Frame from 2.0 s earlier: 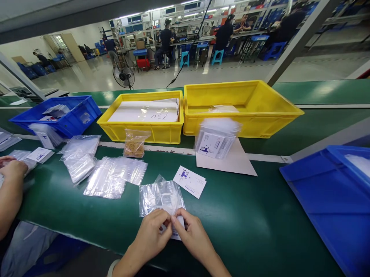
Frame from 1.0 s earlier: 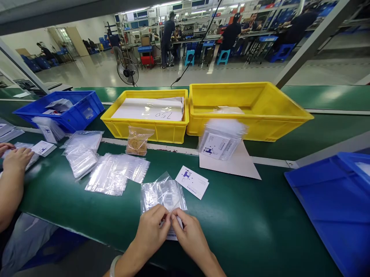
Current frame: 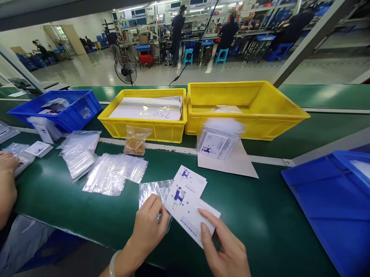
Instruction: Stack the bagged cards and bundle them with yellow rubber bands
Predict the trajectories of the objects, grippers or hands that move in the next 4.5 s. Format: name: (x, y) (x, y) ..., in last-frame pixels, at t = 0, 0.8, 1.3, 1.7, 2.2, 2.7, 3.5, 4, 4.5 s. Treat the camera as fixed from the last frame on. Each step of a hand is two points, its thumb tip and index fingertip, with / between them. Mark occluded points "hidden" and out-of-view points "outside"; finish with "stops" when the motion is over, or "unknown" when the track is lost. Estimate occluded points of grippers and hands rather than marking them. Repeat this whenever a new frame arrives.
white printed card: (193, 213) (172, 227) (178, 225) (172, 231) (211, 152) (212, 144) stops
clear zip bag: (164, 208) (169, 217) (172, 223) (170, 231) (211, 148) (213, 141) stops
white printed card: (190, 180) (190, 180) (190, 180) (190, 180) (190, 180) (190, 180) (193, 182) (194, 182) (175, 215)
clear zip bag: hidden hidden (162, 195) (162, 195) (162, 195) (162, 195) (146, 179) (143, 176) (166, 190)
left hand: (161, 206)/(162, 216) (166, 209)/(168, 219) (170, 220)/(171, 229) (174, 230)/(176, 239) (155, 199)/(148, 197) (154, 196)/(154, 199) (151, 183)/(148, 180) (147, 184)/(149, 186) (171, 207)/(171, 215)
right hand: (202, 227)/(196, 213) (173, 230)/(173, 211) (186, 227)/(179, 230) (179, 230)/(175, 238) (225, 143)/(218, 148) (195, 190)/(201, 175) (200, 190)/(207, 190) (203, 189)/(207, 194) (177, 210)/(171, 211)

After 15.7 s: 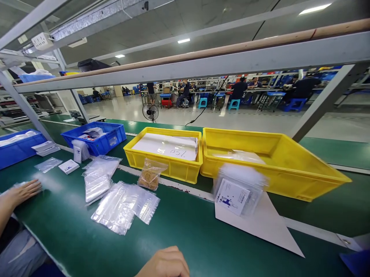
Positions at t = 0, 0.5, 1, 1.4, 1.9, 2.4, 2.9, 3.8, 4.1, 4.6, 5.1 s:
white printed card: hidden (214, 276) (235, 198) hidden hidden hidden hidden hidden hidden hidden hidden
clear zip bag: (198, 268) (211, 268) (236, 194) hidden hidden hidden hidden hidden hidden hidden hidden
stack of bagged cards: (238, 191) (238, 191) (238, 191) (239, 187) (242, 192) (247, 209) (207, 246) outside outside outside outside

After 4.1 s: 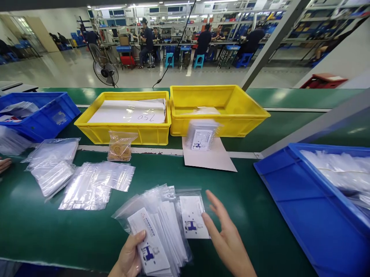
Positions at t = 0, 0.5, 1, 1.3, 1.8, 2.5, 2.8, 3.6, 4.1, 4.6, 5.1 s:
stack of bagged cards: (153, 232) (156, 233) (149, 236) (147, 235) (148, 235) (148, 234) (147, 233) stops
right hand: (203, 211)/(206, 192) (191, 214)/(185, 216) (189, 213)/(191, 234) (185, 214)/(181, 198) (187, 211)/(186, 193) (182, 212)/(183, 227) (186, 205)/(185, 192) (184, 206)/(191, 223) (179, 211)/(180, 227) (174, 214)/(168, 223) (173, 213)/(166, 210)

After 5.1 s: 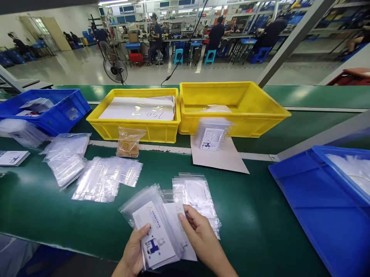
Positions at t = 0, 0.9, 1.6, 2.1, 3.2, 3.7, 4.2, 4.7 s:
right hand: (182, 211)/(174, 207) (191, 206)/(190, 190) (183, 211)/(175, 205) (183, 211)/(179, 197) (188, 206)/(184, 194) (188, 209)/(182, 196) (186, 208)/(178, 199) (181, 212)/(177, 227)

